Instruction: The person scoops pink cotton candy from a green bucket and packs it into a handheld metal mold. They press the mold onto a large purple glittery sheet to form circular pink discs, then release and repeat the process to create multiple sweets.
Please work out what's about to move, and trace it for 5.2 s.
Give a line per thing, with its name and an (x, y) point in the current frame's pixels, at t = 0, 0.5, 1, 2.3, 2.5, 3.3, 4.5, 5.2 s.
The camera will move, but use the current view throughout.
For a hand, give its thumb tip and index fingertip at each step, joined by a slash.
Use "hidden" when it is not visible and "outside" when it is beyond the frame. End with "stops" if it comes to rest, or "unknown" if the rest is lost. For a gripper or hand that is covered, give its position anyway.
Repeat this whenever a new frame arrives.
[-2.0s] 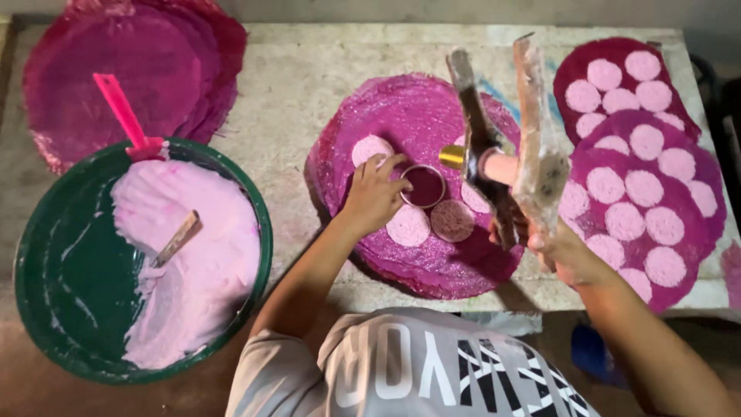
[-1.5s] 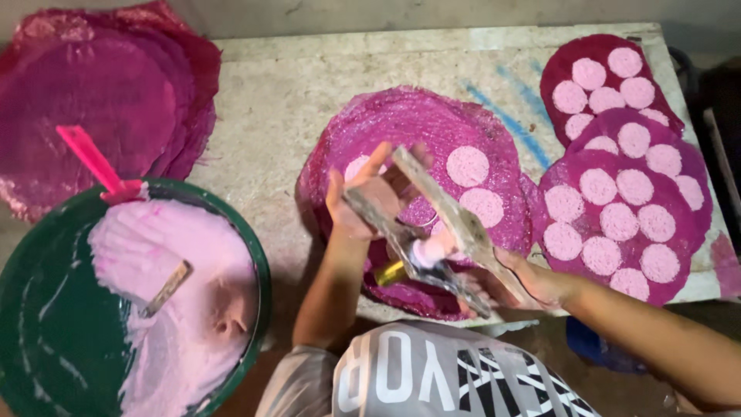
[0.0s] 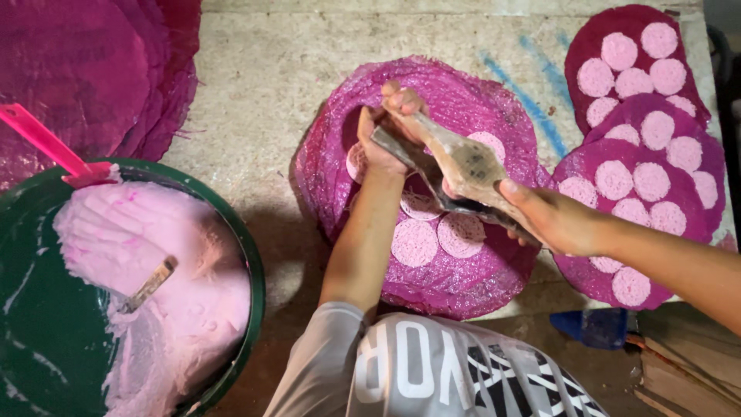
two-handled dough press with brass cylinder: (461, 174) (434, 179) (448, 171) (652, 273) (641, 268) (554, 254) (426, 206) (393, 172)
stack of round purple mesh sheets: (423, 188) (423, 188) (423, 188) (433, 186) (426, 189) (422, 212) (420, 202) (420, 202)
left hand: (363, 111)/(384, 96) (337, 105)/(361, 98) (349, 97)/(372, 90) (365, 116)/(345, 107) (329, 148)/(333, 137) (360, 297)/(292, 283) (294, 129)/(343, 121) (296, 133)/(307, 137)
right hand: (505, 184)/(506, 232) (476, 193)/(473, 234) (488, 180)/(485, 222) (660, 354)/(608, 290) (648, 343)/(600, 289) (588, 329)/(527, 278) (468, 198)/(462, 240) (427, 176)/(459, 203)

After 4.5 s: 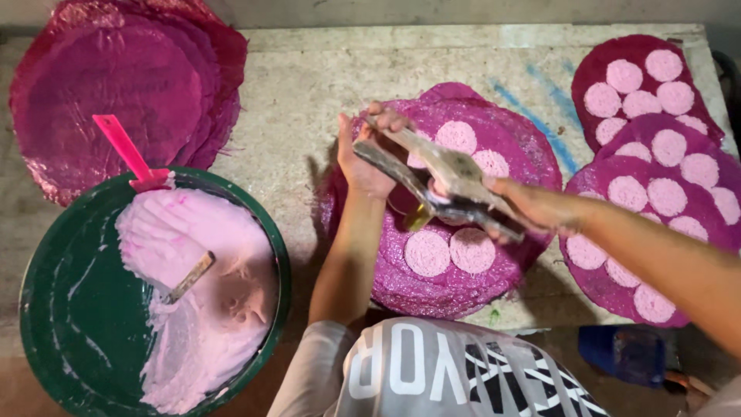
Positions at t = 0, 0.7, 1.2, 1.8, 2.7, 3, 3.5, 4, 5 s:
two-handled dough press with brass cylinder: (446, 185) (416, 161) (405, 167) (413, 153) (537, 185) (580, 208) (562, 214) (443, 334) outside
small white ring mold: (406, 195) (406, 195) (406, 195) (406, 195) (402, 189) (375, 208) (381, 227) (387, 238) (387, 238)
left hand: (332, 117)/(373, 108) (331, 129)/(340, 132) (320, 123)/(333, 127) (325, 115)/(337, 119) (405, 217)/(389, 156) (383, 241)/(360, 175) (388, 257)/(368, 200) (450, 348)/(450, 291) outside
right hand: (484, 180)/(481, 224) (446, 161)/(476, 190) (439, 168)/(457, 200) (442, 158)/(457, 181) (568, 233)/(521, 229) (604, 256)/(554, 244) (590, 262)/(540, 256) (504, 359)/(498, 311) outside/(270, 401)

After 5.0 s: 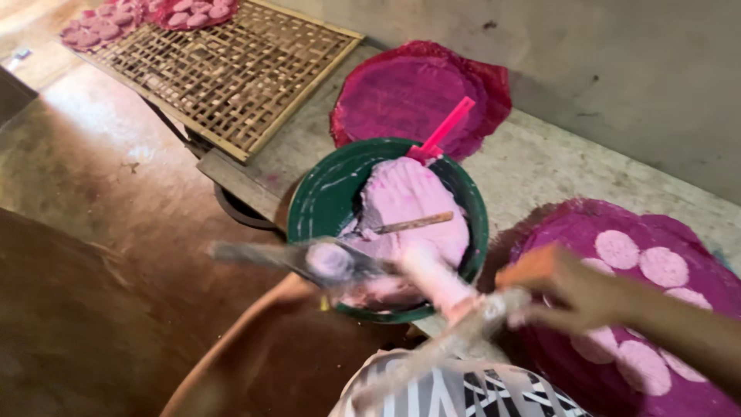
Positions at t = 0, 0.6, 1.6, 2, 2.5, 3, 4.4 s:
two-handled dough press with brass cylinder: (347, 266) (252, 218) (242, 204) (288, 237) (266, 226) (253, 221) (263, 174)
flat wooden spatula: (415, 222) (359, 237) (360, 267) (396, 218) (346, 226) (346, 217) (321, 222)
left hand: (349, 295)/(369, 287) (274, 221)/(267, 203) (265, 201)/(248, 176) (305, 237)/(299, 202) (285, 230)/(273, 189) (273, 219)/(262, 185) (275, 177)/(230, 137)
right hand: (511, 328)/(509, 304) (365, 244)/(366, 228) (359, 276)/(338, 265) (391, 225)/(380, 212) (385, 239)/(370, 223) (388, 229)/(372, 216) (338, 240)/(328, 215)

